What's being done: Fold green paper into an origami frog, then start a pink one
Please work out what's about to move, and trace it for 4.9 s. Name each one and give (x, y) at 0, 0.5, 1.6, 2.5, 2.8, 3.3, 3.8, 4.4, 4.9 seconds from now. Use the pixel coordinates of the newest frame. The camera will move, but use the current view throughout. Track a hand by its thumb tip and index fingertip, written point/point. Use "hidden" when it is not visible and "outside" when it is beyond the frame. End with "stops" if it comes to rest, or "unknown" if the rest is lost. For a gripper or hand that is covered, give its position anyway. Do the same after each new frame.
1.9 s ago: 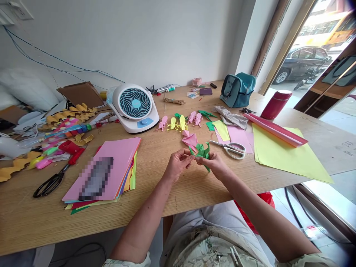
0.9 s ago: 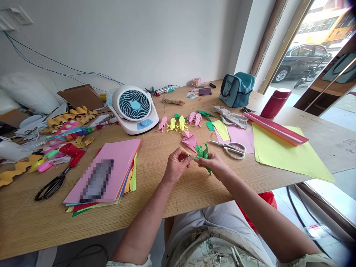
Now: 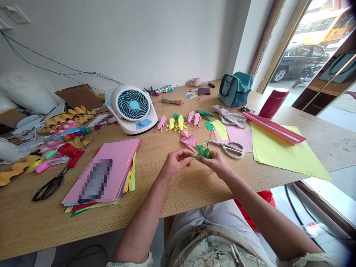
green origami frog: (203, 152) (202, 153) (202, 155) (203, 153) (202, 153) (206, 152) (196, 158) (203, 153) (203, 153)
left hand: (195, 159)/(195, 155) (193, 158)/(194, 157) (193, 159)/(192, 160) (193, 157)/(192, 160) (190, 156)/(192, 158) (190, 153)/(191, 158) (195, 157)/(195, 153) (192, 154)/(191, 152) (192, 154)/(191, 156)
right hand: (195, 157)/(197, 158) (195, 158)/(201, 161) (194, 159)/(199, 162) (195, 158)/(202, 161) (195, 158)/(200, 161) (200, 154)/(200, 156) (203, 158)/(196, 152) (198, 156)/(197, 158) (194, 156)/(198, 159)

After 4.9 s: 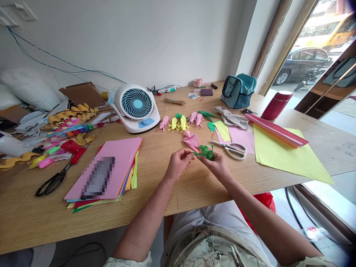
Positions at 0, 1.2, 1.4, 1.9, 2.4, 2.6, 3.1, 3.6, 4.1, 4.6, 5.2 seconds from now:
green origami frog: (206, 153) (206, 155) (206, 153) (205, 153) (206, 153) (205, 154) (210, 150) (209, 152) (199, 168) (202, 164) (207, 153)
right hand: (197, 156)/(201, 159) (197, 155)/(200, 161) (198, 155)/(199, 159) (196, 156)/(198, 158) (197, 156)/(199, 158) (196, 157)/(198, 159) (202, 152)/(202, 154) (201, 154)/(202, 156) (204, 164)/(196, 161) (203, 162)/(198, 159) (199, 155)/(202, 159)

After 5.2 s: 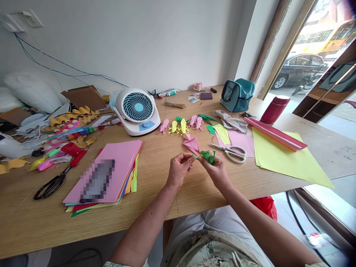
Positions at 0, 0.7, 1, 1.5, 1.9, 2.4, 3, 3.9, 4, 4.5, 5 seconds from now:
green origami frog: (207, 156) (203, 155) (203, 155) (200, 158) (204, 149) (194, 157) (195, 162) (196, 165) stops
left hand: (198, 158)/(194, 159) (191, 155)/(188, 159) (192, 156)/(189, 158) (189, 156)/(185, 160) (195, 156)/(191, 151) (193, 155)/(191, 153) (194, 157)/(193, 151) (194, 160)/(195, 153) (194, 160)/(196, 153) (195, 160)/(196, 153) (196, 157)/(193, 152)
right hand: (199, 158)/(202, 162) (194, 156)/(198, 163) (194, 157)/(198, 162) (192, 159)/(195, 164) (202, 152)/(198, 145) (193, 162)/(195, 146) (196, 151)/(197, 151) (198, 148)/(199, 152) stops

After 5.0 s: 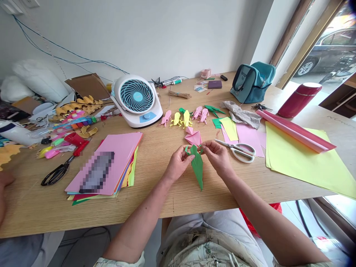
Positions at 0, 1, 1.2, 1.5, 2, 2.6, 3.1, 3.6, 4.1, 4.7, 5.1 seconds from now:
green origami frog: (197, 164) (201, 163) (203, 163) (202, 162) (203, 162) (203, 162) (203, 156) (204, 156) (201, 162) (193, 166) (199, 169)
left hand: (196, 155)/(194, 148) (192, 154)/(189, 151) (192, 153)/(187, 152) (191, 152)/(187, 150) (191, 153)/(187, 152) (194, 155)/(189, 147) (191, 153)/(193, 151) (192, 153)/(194, 151) (190, 151)/(189, 154) (190, 151)/(190, 151) (191, 155)/(193, 152)
right hand: (200, 145)/(201, 148) (202, 144)/(203, 144) (203, 144)/(203, 143) (203, 145)/(201, 142) (203, 145)/(202, 143) (196, 159)/(192, 151) (196, 156)/(195, 148) (196, 154)/(197, 148) (196, 153)/(193, 149) (195, 155)/(195, 150) (192, 156)/(194, 154)

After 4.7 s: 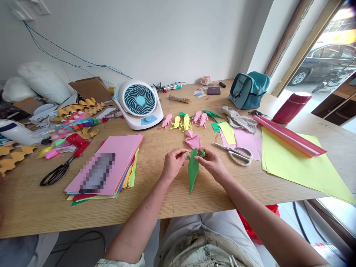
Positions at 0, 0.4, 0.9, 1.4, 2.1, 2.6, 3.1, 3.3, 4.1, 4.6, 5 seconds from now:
green origami frog: (193, 168) (199, 170) (205, 176) (203, 175) (203, 176) (204, 173) (198, 173) (193, 168) (191, 169) (188, 171) (186, 170)
left hand: (190, 153)/(191, 153) (191, 156)/(193, 154) (194, 159)/(197, 159) (195, 160)/(191, 161) (195, 163)/(188, 161) (192, 153)/(194, 152) (201, 162)/(197, 159) (196, 157)/(192, 156) (199, 159)/(195, 158) (196, 159)/(192, 159) (196, 158)/(190, 159)
right hand: (195, 156)/(195, 152) (193, 157)/(194, 156) (196, 156)/(197, 159) (194, 160)/(194, 159) (195, 159)/(195, 158) (198, 153)/(197, 153) (196, 153)/(195, 152) (200, 151)/(195, 148) (198, 152)/(198, 155) (197, 155)/(195, 153) (197, 155)/(193, 154)

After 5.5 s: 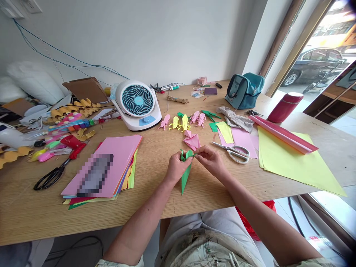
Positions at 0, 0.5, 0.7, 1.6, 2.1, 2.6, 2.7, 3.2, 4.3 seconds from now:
green origami frog: (186, 168) (187, 168) (188, 170) (190, 170) (193, 168) (197, 167) stops
left hand: (194, 157)/(190, 159) (194, 158)/(191, 161) (196, 158)/(191, 161) (197, 158)/(192, 158) (196, 157)/(194, 156) (191, 153)/(193, 149) (190, 154)/(191, 151) (189, 154)/(191, 153) (187, 154)/(188, 155)
right hand: (195, 155)/(194, 154) (195, 153)/(197, 156) (195, 152)/(198, 156) (194, 155)/(197, 156) (195, 154)/(199, 155) stops

